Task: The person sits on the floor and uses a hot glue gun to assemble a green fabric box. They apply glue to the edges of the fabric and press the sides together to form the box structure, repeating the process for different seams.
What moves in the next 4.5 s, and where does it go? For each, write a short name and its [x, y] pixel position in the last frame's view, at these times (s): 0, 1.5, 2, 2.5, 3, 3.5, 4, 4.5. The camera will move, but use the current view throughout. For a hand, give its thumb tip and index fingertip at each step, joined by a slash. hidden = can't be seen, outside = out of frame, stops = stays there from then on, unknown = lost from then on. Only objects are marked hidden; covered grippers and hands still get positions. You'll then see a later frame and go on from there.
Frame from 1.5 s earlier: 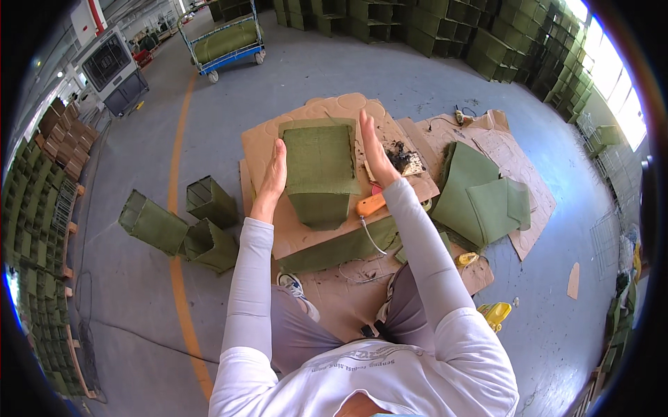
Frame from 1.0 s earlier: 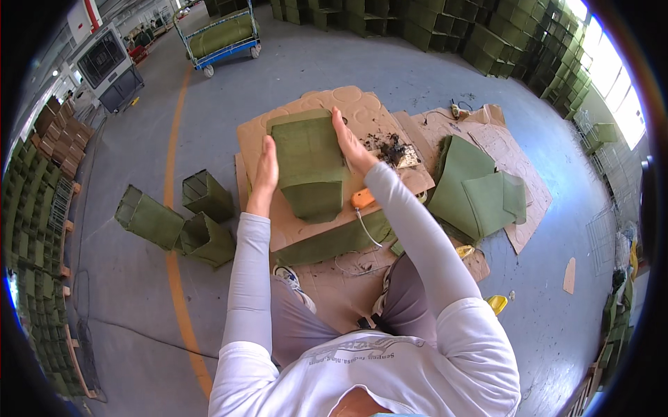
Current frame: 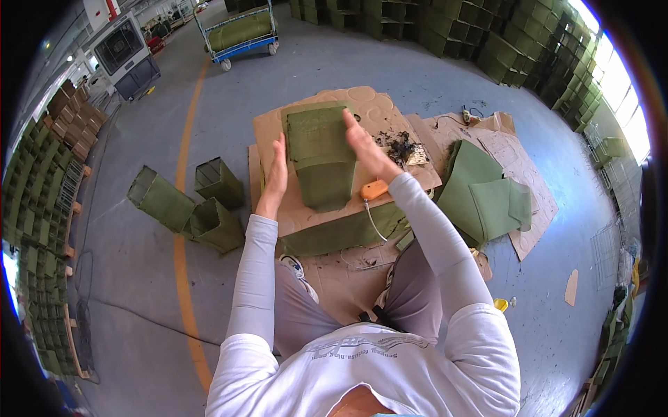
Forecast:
orange hot glue gun: [380, 186] [380, 186] [405, 174] [418, 167] [485, 145] [446, 174] [350, 191] [339, 189]
left hand: [280, 141]/[273, 130] [332, 170]/[328, 148] [372, 193]/[369, 186] [383, 193]/[385, 172] [381, 184]/[382, 171] [333, 173]/[332, 160] [301, 157]/[301, 150] [295, 155]/[295, 149]
right hand: [349, 131]/[348, 113] [378, 190]/[382, 200] [383, 177]/[380, 184] [397, 176]/[397, 180] [472, 167]/[463, 160] [426, 191]/[422, 176] [377, 215]/[368, 206] [338, 220]/[336, 214]

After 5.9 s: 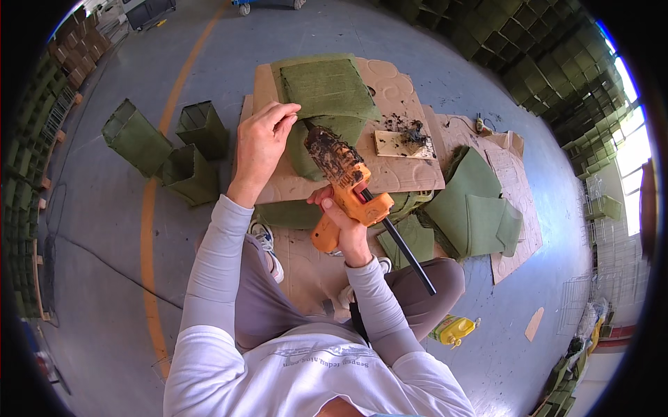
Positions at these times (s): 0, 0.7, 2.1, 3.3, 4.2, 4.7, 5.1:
orange hot glue gun: [348, 188] [351, 187] [361, 185] [369, 183] [365, 184] [357, 184] [375, 183]
left hand: [294, 116]/[295, 105] [294, 116]/[296, 105] [300, 114]/[299, 106] [311, 111]/[310, 106] stops
right hand: [324, 199]/[324, 196] [327, 201]/[327, 195] [338, 196]/[339, 189] [346, 191]/[347, 187] [341, 194]/[343, 188] [331, 197]/[332, 188] [352, 189]/[352, 185]

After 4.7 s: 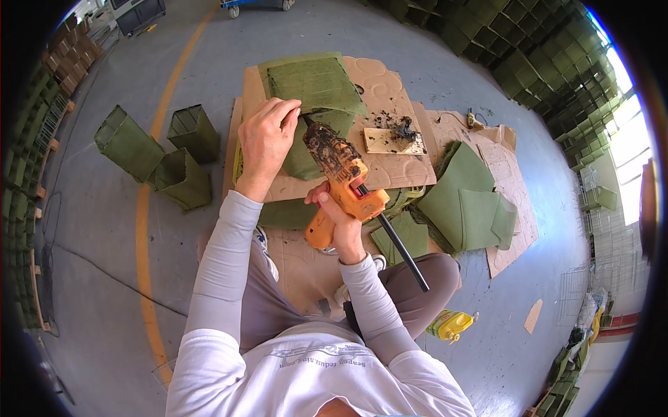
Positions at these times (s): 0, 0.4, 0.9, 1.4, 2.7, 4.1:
green fabric box: [310, 108] [311, 109] [311, 110] [314, 109] [306, 114] [292, 120]
orange hot glue gun: [345, 181] [364, 179] [364, 180] [360, 181] [389, 169] [397, 165]
right hand: [320, 195]/[321, 187] [340, 186]/[341, 182] [341, 188]/[342, 183] [337, 188]/[338, 184] [369, 176]/[366, 174] [379, 169]/[371, 172]

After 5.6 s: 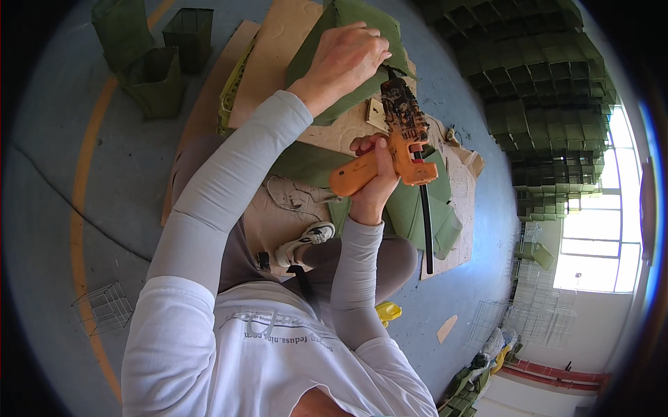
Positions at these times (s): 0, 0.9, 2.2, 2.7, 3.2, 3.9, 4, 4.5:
green fabric box: [348, 60] [351, 59] [353, 60] [354, 59] [355, 58] [360, 64] [357, 61] [361, 58]
orange hot glue gun: [403, 145] [402, 144] [390, 152] [391, 159] [372, 136] [417, 167] [424, 168] [406, 166]
left hand: [387, 54]/[375, 52] [385, 53]/[374, 50] [343, 39]/[347, 32] [333, 38]/[341, 30] [334, 40]/[341, 31] [326, 58]/[338, 49] [320, 61]/[336, 52] [312, 70]/[333, 61]
right hand: [377, 141]/[379, 137] [378, 140]/[378, 136] [367, 153]/[364, 148] [363, 157]/[363, 150] [337, 133]/[341, 124] [402, 166]/[391, 148] [413, 164]/[401, 147] [402, 163]/[397, 153]

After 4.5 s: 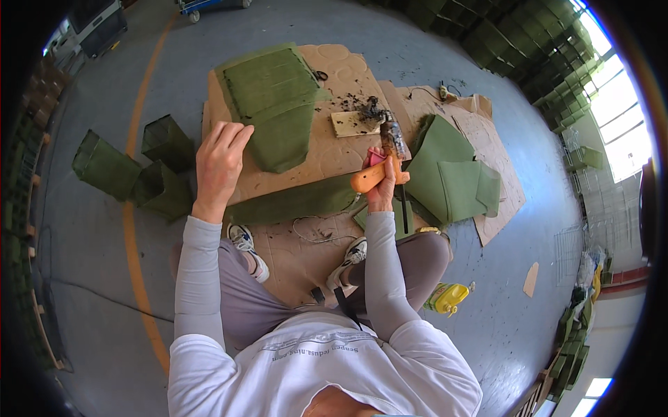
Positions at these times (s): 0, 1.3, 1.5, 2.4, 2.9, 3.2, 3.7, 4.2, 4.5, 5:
orange hot glue gun: [390, 158] [370, 140] stops
left hand: [239, 144]/[247, 128] [240, 121]/[255, 136] [246, 125]/[256, 136] [252, 129]/[253, 131] [281, 147]/[274, 149] [222, 92]/[216, 84] [240, 100]/[226, 77] [248, 106]/[235, 85] [255, 106]/[238, 85] unknown
right hand: [387, 156]/[379, 150] [331, 92]/[322, 104] [324, 98]/[321, 104] [318, 101]/[320, 104] [328, 80]/[325, 83] [319, 77]/[316, 82] [352, 73]/[336, 64] [344, 80]/[319, 76] [321, 54]/[310, 50] [334, 60]/[326, 58]

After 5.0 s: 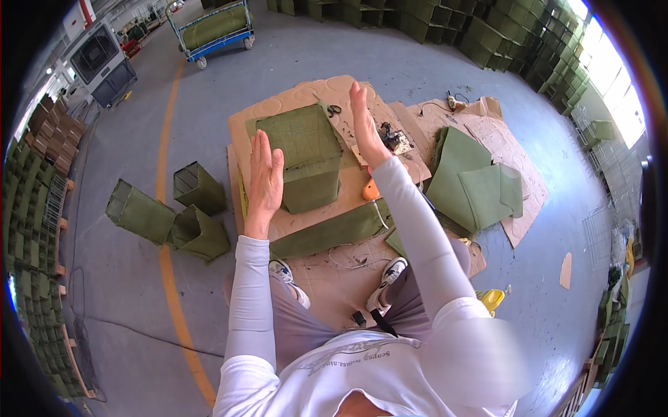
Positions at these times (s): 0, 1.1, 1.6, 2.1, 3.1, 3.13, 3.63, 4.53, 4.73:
green fabric box: hidden [297, 157] [298, 155] [296, 154] [299, 173] [296, 173] [297, 174] [303, 166] [307, 163]
right hand: [344, 99]/[337, 96] [335, 122]/[337, 114] [366, 151]/[361, 140] [339, 102]/[332, 98] [286, 115]/[285, 111] [283, 119]/[284, 117] [312, 116]/[317, 118] [299, 114]/[298, 110] [327, 97]/[321, 94]

